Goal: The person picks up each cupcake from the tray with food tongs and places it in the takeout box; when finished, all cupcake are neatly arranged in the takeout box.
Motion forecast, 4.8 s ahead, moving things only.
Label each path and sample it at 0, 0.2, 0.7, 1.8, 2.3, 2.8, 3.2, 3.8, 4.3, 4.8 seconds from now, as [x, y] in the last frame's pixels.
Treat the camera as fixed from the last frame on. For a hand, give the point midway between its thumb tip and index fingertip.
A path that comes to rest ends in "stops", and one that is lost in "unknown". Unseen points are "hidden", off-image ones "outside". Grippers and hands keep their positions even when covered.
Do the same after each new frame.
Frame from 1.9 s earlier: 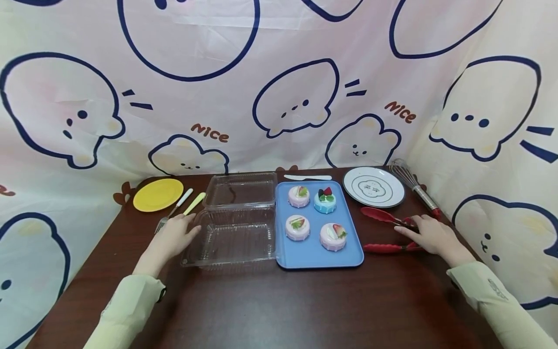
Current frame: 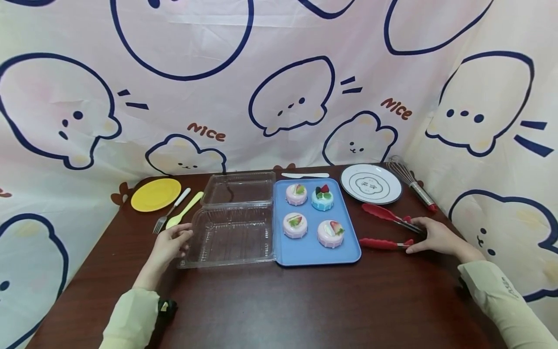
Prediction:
red-tipped food tongs: [398, 231] [398, 230] [400, 226] [368, 240] [368, 241] [369, 240] [365, 230] [325, 220] [276, 220] [250, 229]
pink cupcake with fruit slices: [330, 234] [330, 234] [330, 234] [330, 234] [330, 234] [331, 231] [330, 219] [288, 208] [239, 212] [217, 224]
right hand: [403, 233] [404, 233] [406, 231] [374, 245] [373, 245] [373, 243] [372, 235] [333, 228] [282, 227] [258, 233]

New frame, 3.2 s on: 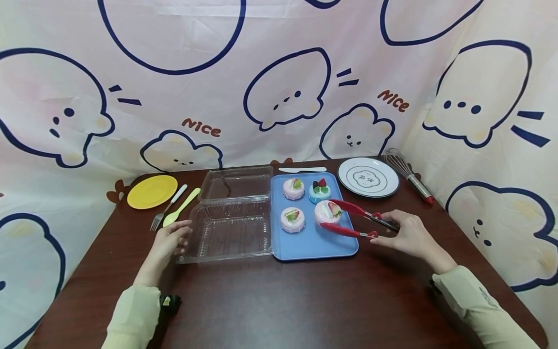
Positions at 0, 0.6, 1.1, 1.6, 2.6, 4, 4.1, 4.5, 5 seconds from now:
red-tipped food tongs: [363, 224] [322, 215] [273, 216] [247, 225] [236, 226] [236, 225] [239, 223] [281, 217] [326, 219]
pink cupcake with fruit slices: [328, 213] [286, 203] [236, 209] [214, 221] [209, 225] stops
right hand: [369, 229] [330, 223] [279, 223] [255, 229] [244, 232] [245, 229] [248, 228] [287, 223] [333, 228]

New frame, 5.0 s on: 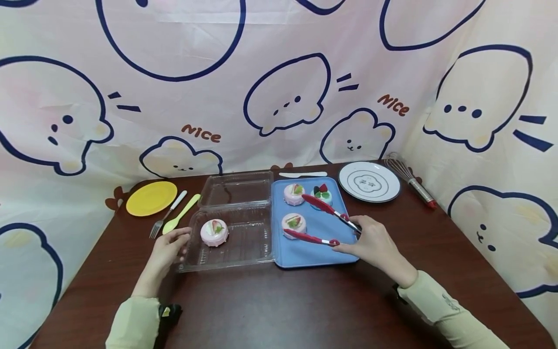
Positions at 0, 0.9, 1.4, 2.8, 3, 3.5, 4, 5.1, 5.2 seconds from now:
red-tipped food tongs: [328, 225] [326, 232] [328, 231] [275, 238] [270, 242] [262, 242] [256, 242] stops
pink cupcake with fruit slices: [294, 225] [294, 225] [295, 223] [237, 235] [232, 242] [227, 245] [225, 248] stops
right hand: [335, 233] [332, 240] [334, 238] [283, 243] [278, 247] [270, 246] [265, 246] stops

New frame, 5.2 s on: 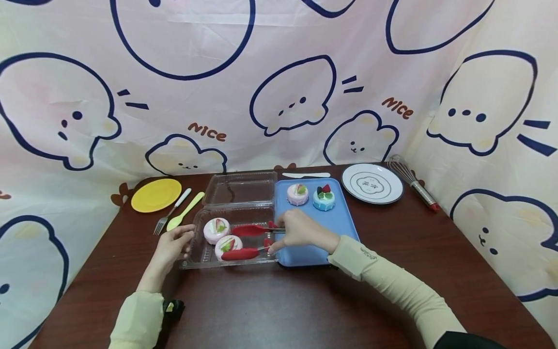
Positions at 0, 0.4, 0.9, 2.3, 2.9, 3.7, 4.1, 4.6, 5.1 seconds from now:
red-tipped food tongs: [258, 240] [261, 241] [260, 240] [347, 201] [350, 206] [350, 207] [352, 203] [336, 203] [306, 214]
blue cupcake with berries: [323, 199] [323, 199] [323, 199] [323, 199] [323, 199] [325, 199] [323, 192] [304, 188] [271, 206]
right hand: [268, 242] [270, 242] [270, 241] [353, 209] [355, 217] [356, 218] [357, 213] [344, 210] [314, 222]

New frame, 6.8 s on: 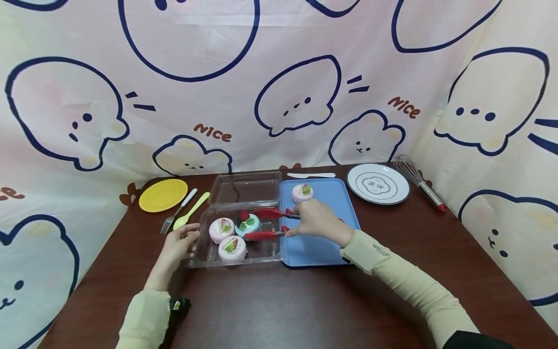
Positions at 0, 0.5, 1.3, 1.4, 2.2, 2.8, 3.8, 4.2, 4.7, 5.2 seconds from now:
red-tipped food tongs: [276, 223] [275, 224] [274, 225] [274, 225] [286, 214] [327, 197] [327, 200] [327, 200] [327, 200] [318, 206]
pink cupcake with fruit slices: [303, 194] [303, 194] [303, 194] [303, 194] [303, 194] [303, 194] [303, 194] [303, 194] [300, 192] [286, 198]
right hand: [284, 229] [282, 230] [282, 231] [283, 232] [292, 221] [331, 205] [331, 211] [331, 210] [333, 206] [324, 213]

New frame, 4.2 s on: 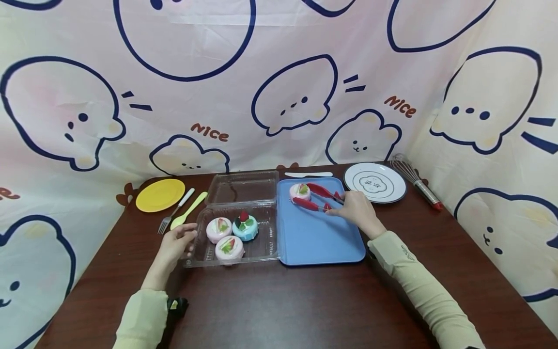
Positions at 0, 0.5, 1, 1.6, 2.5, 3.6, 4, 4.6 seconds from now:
red-tipped food tongs: [323, 199] [324, 199] [315, 205] [299, 227] [292, 234] [282, 233] stops
pink cupcake with fruit slices: [300, 193] [297, 191] [283, 197] [261, 225] [258, 239] [255, 244] stops
right hand: [328, 209] [330, 205] [321, 212] [306, 232] [300, 238] [291, 234] stops

